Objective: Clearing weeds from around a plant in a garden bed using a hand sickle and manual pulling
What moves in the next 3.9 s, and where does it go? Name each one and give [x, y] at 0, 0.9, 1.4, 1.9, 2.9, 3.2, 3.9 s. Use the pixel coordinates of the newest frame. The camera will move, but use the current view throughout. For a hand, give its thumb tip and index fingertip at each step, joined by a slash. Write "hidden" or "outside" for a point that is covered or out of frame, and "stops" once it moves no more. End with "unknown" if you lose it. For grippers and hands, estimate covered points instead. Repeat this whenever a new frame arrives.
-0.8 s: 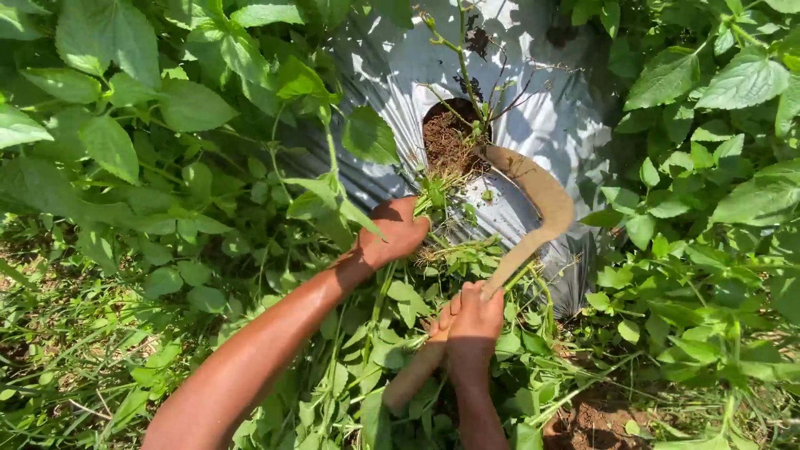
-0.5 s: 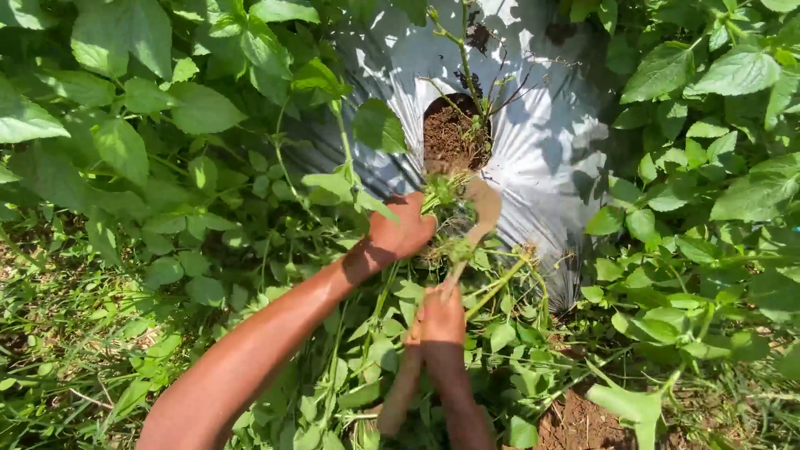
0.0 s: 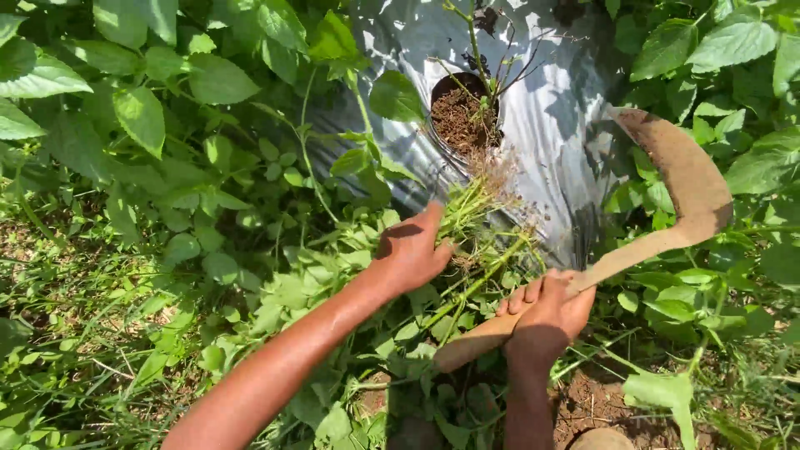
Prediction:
hand sickle with wooden handle: [612, 264] [617, 288] [570, 305] [639, 314] outside outside [377, 431]
bunch of leafy weeds with roots: [394, 288] [400, 323] [393, 344] [409, 429] outside outside outside
left hand: [448, 247]/[443, 213] [470, 276]/[451, 218] [496, 309]/[472, 257] [555, 358]/[516, 323] outside outside outside
right hand: [550, 272]/[555, 280] [564, 298]/[567, 293] [508, 301]/[535, 309] [543, 313]/[600, 356] outside outside outside

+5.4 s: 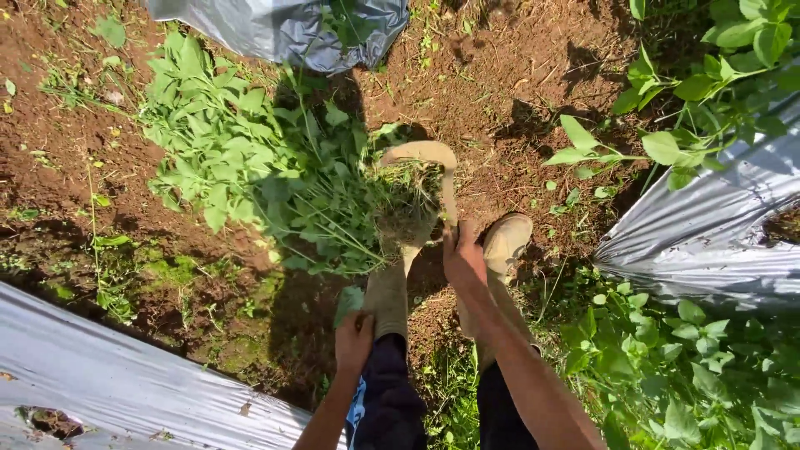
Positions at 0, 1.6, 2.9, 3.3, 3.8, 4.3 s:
hand sickle with wooden handle: [449, 210] [710, 306] outside [780, 152] [724, 148] [750, 152]
leafy weed with thin stems: hidden [704, 191] [704, 191] [679, 82] outside outside
left hand: [370, 314]/[371, 316] [557, 296]/[542, 286] outside [767, 165]/outside [676, 71]/[700, 37] [707, 37]/[727, 38]
right hand: [450, 229]/[453, 231] [679, 335]/[679, 334] [753, 188]/[734, 196] [724, 166]/[740, 161] [674, 161]/[683, 163] [704, 150]/[707, 148]

